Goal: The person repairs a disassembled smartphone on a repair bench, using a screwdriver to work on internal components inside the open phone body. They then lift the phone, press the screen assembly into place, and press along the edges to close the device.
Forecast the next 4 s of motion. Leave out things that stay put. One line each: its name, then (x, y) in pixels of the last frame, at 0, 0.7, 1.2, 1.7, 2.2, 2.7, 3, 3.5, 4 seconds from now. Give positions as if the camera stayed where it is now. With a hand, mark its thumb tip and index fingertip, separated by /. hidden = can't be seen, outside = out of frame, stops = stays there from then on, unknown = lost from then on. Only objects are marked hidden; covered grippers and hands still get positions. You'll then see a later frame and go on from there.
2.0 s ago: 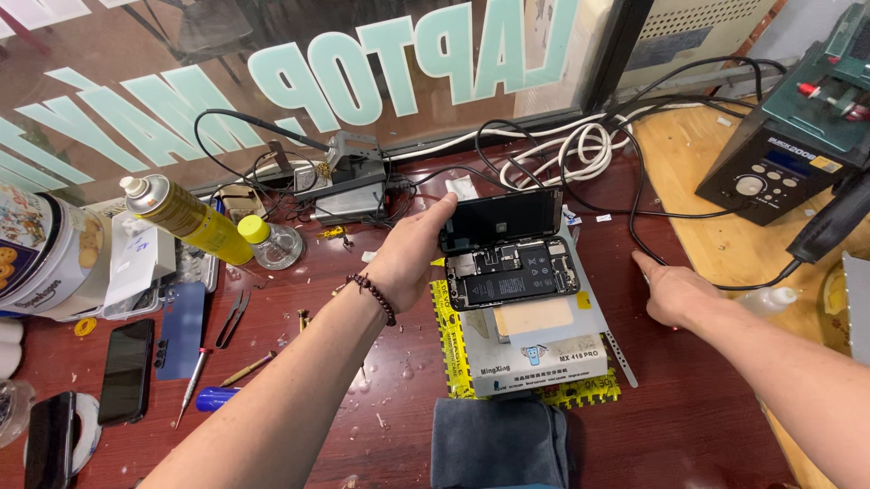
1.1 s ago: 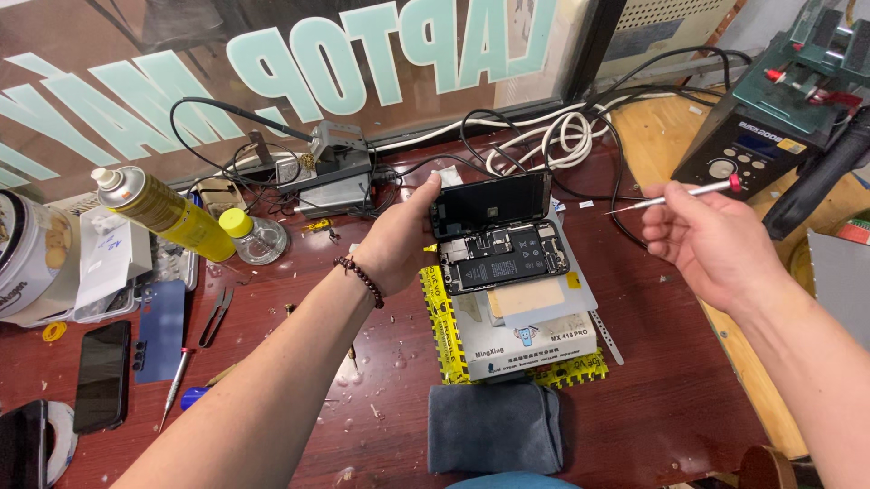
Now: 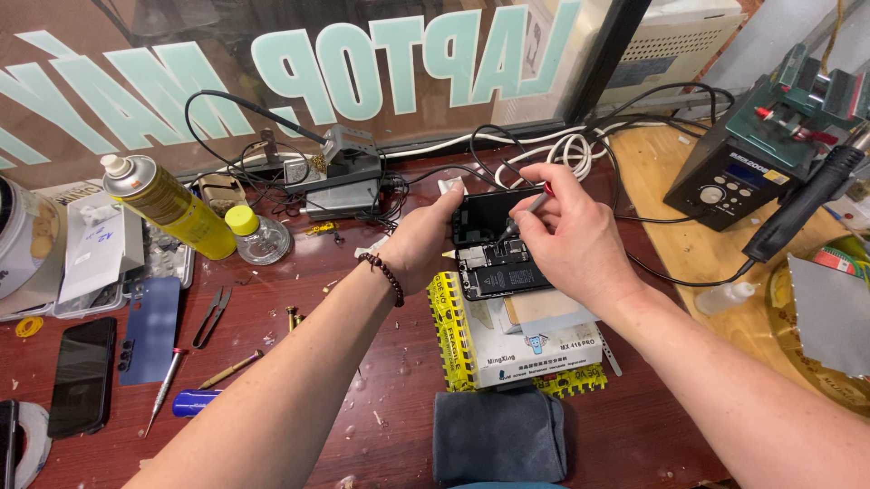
opened black smartphone: (500, 250) (490, 242) (481, 238) (483, 246) (483, 243) (479, 246) (480, 244) stops
silver screwdriver with red cap: (523, 215) (510, 206) (499, 199) hidden hidden hidden (481, 201) (524, 214) (657, 243)
left hand: (459, 186)/(489, 211) (450, 176)/(482, 202) (440, 174)/(472, 199) (434, 174)/(463, 199) (433, 173)/(462, 197) (434, 172)/(461, 198) (432, 175)/(460, 200) (430, 177)/(462, 203) (424, 180)/(448, 197)
right hand: (519, 215)/(525, 177) (505, 201)/(511, 160) (493, 195)/(498, 157) (450, 200)/(460, 183) (455, 192)/(450, 178) (463, 192)/(444, 184) (474, 196)/(460, 184) (537, 201)/(532, 192) (679, 238)/(678, 229)

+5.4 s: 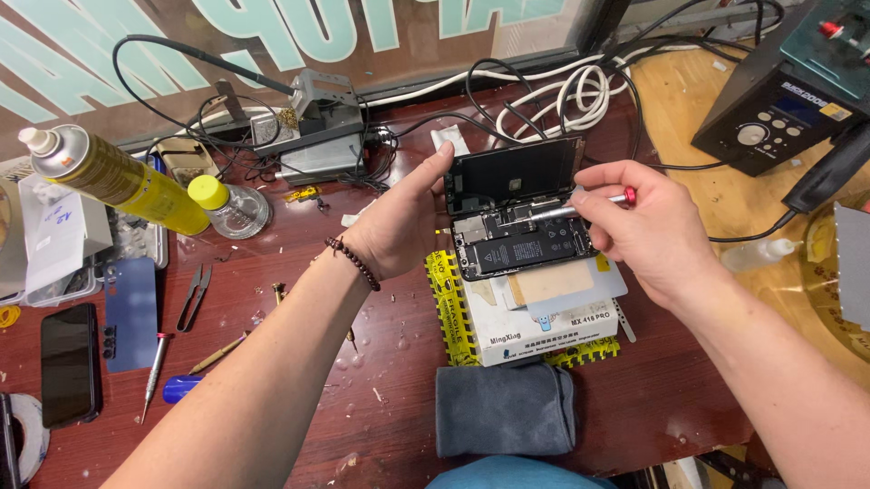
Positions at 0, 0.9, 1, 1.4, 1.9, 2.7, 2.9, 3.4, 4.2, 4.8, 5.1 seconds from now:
opened black smartphone: (519, 216) (516, 211) (516, 211) (513, 211) (505, 211) (500, 214) (495, 217) (504, 218) (505, 219) (513, 211) (508, 208)
silver screwdriver with red cap: (568, 209) (550, 212) (550, 210) (550, 189) (548, 187) (521, 188) hidden hidden hidden (548, 180) (553, 186)
left hand: (445, 146)/(484, 186) (444, 140)/(480, 174) (443, 141)/(481, 176) (442, 138)/(484, 178) (446, 135)/(487, 174) (445, 138)/(489, 172) (447, 138)/(488, 170) (450, 137)/(485, 168) (448, 139)/(484, 171) (446, 139)/(482, 169) (446, 139)/(478, 166)
right hand: (579, 200)/(577, 185) (557, 200)/(555, 183) (556, 196)/(553, 179) (551, 181)/(549, 156) (545, 178)/(539, 150) (522, 175)/(518, 148) (499, 169)/(510, 156) (495, 166)/(511, 159) (506, 182)/(491, 166) (542, 171)/(533, 154) (546, 179)/(543, 167)

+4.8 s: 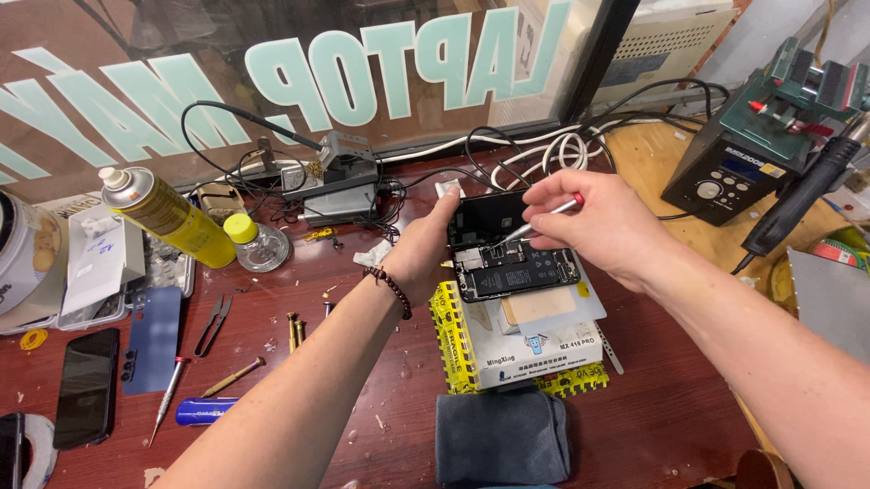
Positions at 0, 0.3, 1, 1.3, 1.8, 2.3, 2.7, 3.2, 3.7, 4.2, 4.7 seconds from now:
opened black smartphone: (510, 251) (505, 248) (505, 248) (504, 249) (508, 246) (507, 246) (508, 247) (508, 247) (512, 246) (497, 248) (489, 245)
silver screwdriver with red cap: (538, 223) (542, 227) (546, 228) (545, 227) (546, 227) (544, 231) (545, 233) (545, 236) (553, 233) hidden hidden
right hand: (533, 215)/(525, 202) (536, 222)/(533, 212) (535, 222)/(532, 211) (530, 226)/(526, 214) (541, 219)/(538, 206) (536, 224)/(533, 213) (542, 225)/(537, 213) (541, 229)/(539, 216) (559, 223)/(559, 204) (505, 252)/(502, 244) (498, 251)/(497, 250)

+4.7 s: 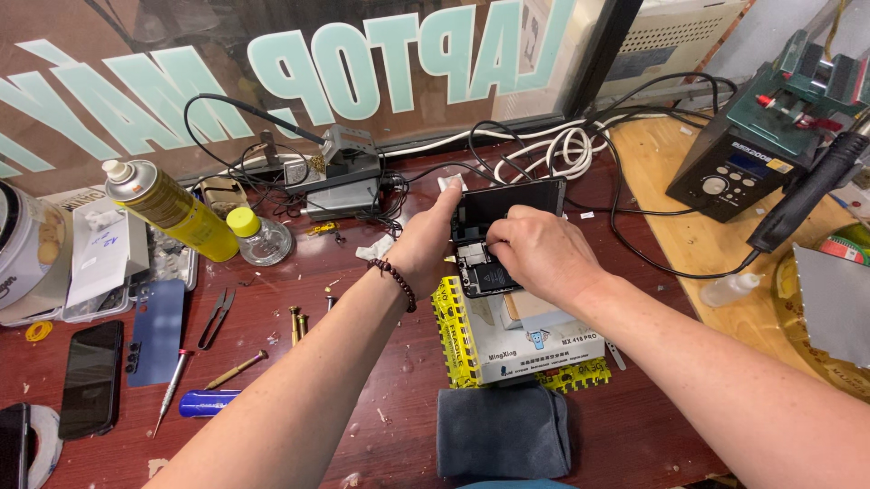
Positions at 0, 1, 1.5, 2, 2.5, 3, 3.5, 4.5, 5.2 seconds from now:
opened black smartphone: (489, 242) (507, 249) (505, 247) stops
silver screwdriver with red cap: hidden (638, 305) (635, 300) (644, 209) (546, 204) (533, 203) (532, 202) (515, 211) (537, 202)
left hand: (456, 183)/(482, 207) (444, 189)/(477, 219) (440, 189)/(472, 217) (445, 186)/(474, 211) (450, 181)/(479, 208) stops
right hand: (498, 247)/(497, 247) (611, 251)/(612, 252) (607, 244)/(605, 245) (671, 173)/(662, 181) (544, 191)/(542, 172) (533, 191)/(529, 172) (531, 195)/(528, 175) (515, 192)/(502, 175) (536, 195)/(521, 179)

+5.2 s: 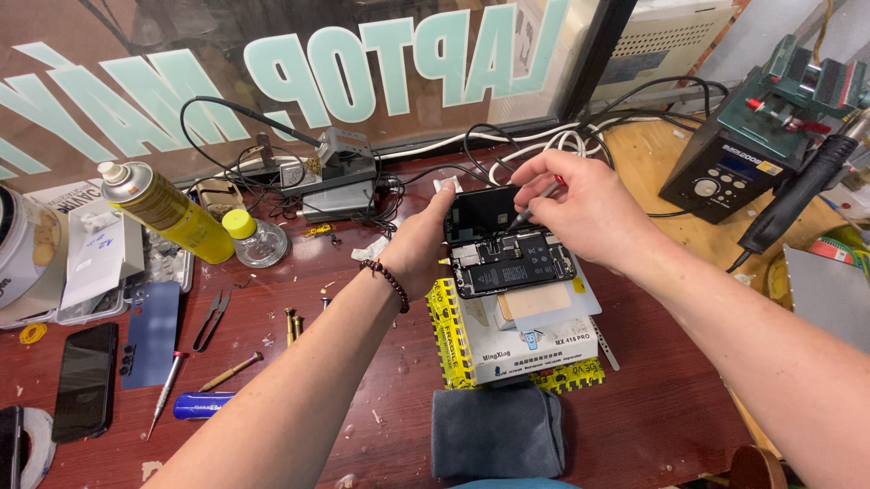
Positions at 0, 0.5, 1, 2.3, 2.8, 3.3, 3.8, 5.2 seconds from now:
silver screwdriver with red cap: (533, 208) (607, 214) (687, 250) (523, 248) (544, 228) (670, 307) (638, 354) (638, 354)
metal tweezers: (606, 346) (606, 346) (606, 346) (606, 346) (606, 346) (606, 346) (609, 351) (536, 261)
right hand: (532, 201)/(517, 185) (609, 199)/(605, 183) (675, 253)/(679, 246) (506, 258)/(505, 247) (541, 186)/(538, 213) (634, 279)/(649, 274) (588, 325)/(594, 314) (535, 274)/(527, 257)

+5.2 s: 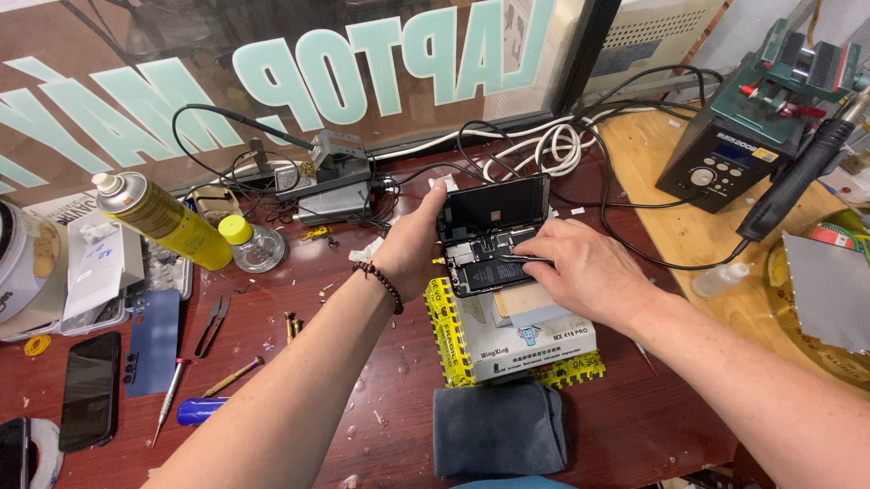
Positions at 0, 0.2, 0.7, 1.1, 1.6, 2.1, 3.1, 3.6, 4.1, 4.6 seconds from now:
metal tweezers: (525, 258) (524, 257) (521, 254) (520, 250) (561, 228) (645, 254) (609, 218) (513, 247) stops
small dark connector bracket: (485, 250) (485, 250) (485, 250) (486, 247) (534, 227) (561, 237) (606, 253) hidden hidden hidden
right hand: (530, 270)/(521, 253) (527, 268)/(519, 250) (531, 266)/(519, 250) (526, 261)/(516, 246) (572, 243)/(561, 226) (646, 265)/(643, 257) (615, 242)/(614, 227) (529, 260)/(528, 249) stops

